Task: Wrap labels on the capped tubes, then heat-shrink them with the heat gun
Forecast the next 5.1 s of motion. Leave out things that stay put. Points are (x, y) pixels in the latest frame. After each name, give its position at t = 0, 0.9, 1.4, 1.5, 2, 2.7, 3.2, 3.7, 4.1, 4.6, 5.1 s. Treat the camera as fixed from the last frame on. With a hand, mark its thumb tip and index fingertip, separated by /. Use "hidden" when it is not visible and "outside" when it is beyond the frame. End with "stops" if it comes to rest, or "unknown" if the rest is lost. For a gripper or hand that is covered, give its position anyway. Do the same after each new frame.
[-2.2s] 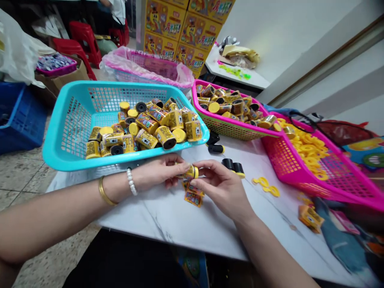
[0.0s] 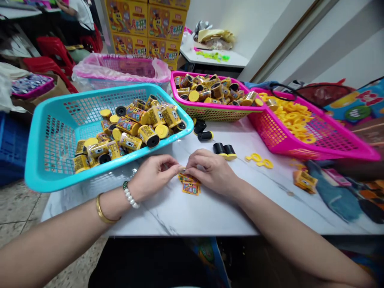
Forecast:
black tube with yellow cap: (229, 151) (229, 151) (229, 151) (229, 151) (236, 142) (245, 130) (192, 164) (197, 165) (196, 173) (201, 167) (190, 168)
yellow printed label sleeve: (187, 175) (187, 174) (187, 164) (186, 164) (182, 163) (176, 161) (176, 161) (182, 162) (183, 164) (189, 162) (177, 162)
left hand: (184, 169)/(181, 173) (190, 165)/(180, 155) (183, 158)/(180, 170) (182, 159)/(181, 168) (184, 165)/(179, 170) (180, 160)/(179, 160) (175, 157)/(174, 161) (180, 159)/(178, 161) (181, 160)/(178, 162) (184, 158)/(181, 161) (191, 170)/(183, 164)
right hand: (186, 168)/(188, 173) (186, 165)/(190, 175) (189, 153)/(196, 172) (190, 153)/(196, 172) (206, 149)/(204, 158) (236, 138)/(238, 132) (192, 173)/(189, 161) (194, 173)/(181, 150) (195, 182)/(180, 148) (193, 174)/(186, 162) (190, 178)/(188, 161)

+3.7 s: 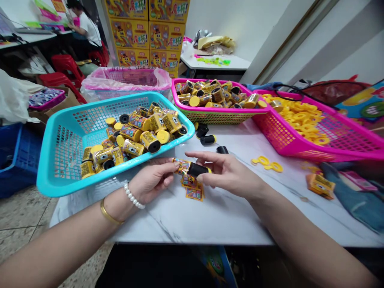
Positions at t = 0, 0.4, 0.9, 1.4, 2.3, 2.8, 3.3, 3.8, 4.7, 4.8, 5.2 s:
black tube with yellow cap: (199, 170) (198, 179) (204, 171) (192, 173) (181, 166) (177, 172) (188, 178) (182, 179) stops
yellow printed label sleeve: (184, 167) (184, 170) (189, 167) (178, 168) (179, 165) (179, 172) (189, 177) (184, 179) stops
left hand: (182, 164)/(180, 166) (183, 165)/(181, 167) (185, 163)/(183, 166) (193, 175)/(185, 169) (190, 170)/(186, 166) (186, 165)/(182, 169) (188, 169)/(185, 174) (187, 166)/(184, 181) (185, 164)/(188, 181) (184, 165)/(187, 178) (186, 169)/(183, 183)
right hand: (196, 178)/(183, 156) (198, 187)/(182, 153) (196, 179)/(188, 167) (193, 183)/(190, 166) (188, 176)/(188, 167) (191, 178)/(184, 161) (200, 180)/(199, 173) (196, 184)/(189, 172) (189, 184)/(188, 175) (190, 185)/(188, 175) (192, 184)/(188, 175)

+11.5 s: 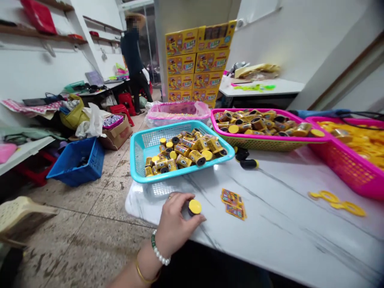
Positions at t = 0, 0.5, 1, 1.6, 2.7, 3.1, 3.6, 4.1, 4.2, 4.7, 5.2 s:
left hand: (201, 218)/(196, 201) (200, 217)/(198, 209) (203, 220)/(196, 212) (204, 221)/(195, 212) (202, 213)/(192, 214) (205, 216)/(191, 214) (193, 214)/(191, 211) (197, 211)/(188, 207) (198, 210)/(190, 205) (201, 213)/(195, 205) (199, 215)/(197, 203)

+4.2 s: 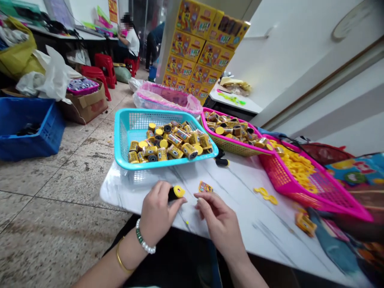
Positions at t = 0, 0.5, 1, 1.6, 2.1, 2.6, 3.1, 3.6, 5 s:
black tube with yellow cap: (176, 193) (178, 200) (179, 196) (182, 199) (181, 200) (181, 200) (199, 194) (240, 182) (246, 179)
left hand: (182, 199)/(175, 193) (184, 201)/(179, 194) (180, 202)/(181, 192) (183, 208)/(183, 198) (184, 206)/(183, 197) (183, 205)/(182, 198) (179, 204)/(179, 198) (182, 203)/(179, 198) (205, 179)/(206, 179)
right hand: (197, 200)/(193, 200) (200, 222)/(195, 225) (208, 61)/(211, 59) (182, 190)/(184, 197) (184, 192)/(182, 197) (181, 194)/(183, 197) (197, 194)/(198, 190) (233, 182)/(235, 182) (255, 168)/(248, 166)

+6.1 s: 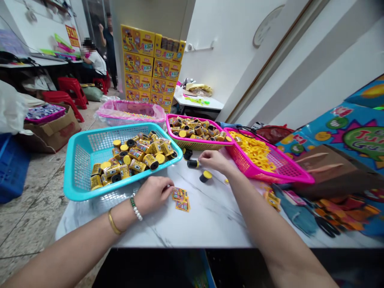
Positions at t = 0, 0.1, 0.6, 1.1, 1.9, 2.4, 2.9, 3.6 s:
black tube with yellow cap: (193, 163) (192, 164) (190, 167) (192, 171) (196, 179) stops
left hand: (172, 188)/(172, 190) (172, 189)/(172, 190) (172, 191)/(172, 191) (175, 193)/(176, 195) (175, 190)/(173, 185) (180, 190)/(176, 192) (178, 188)/(172, 195) (182, 191)/(179, 193)
right hand: (198, 163)/(197, 161) (199, 166)/(198, 162) (192, 171)/(185, 167) (187, 186)/(184, 183) (182, 190)/(182, 193) (183, 189)/(184, 190) (182, 189)/(183, 200) (187, 188)/(188, 205)

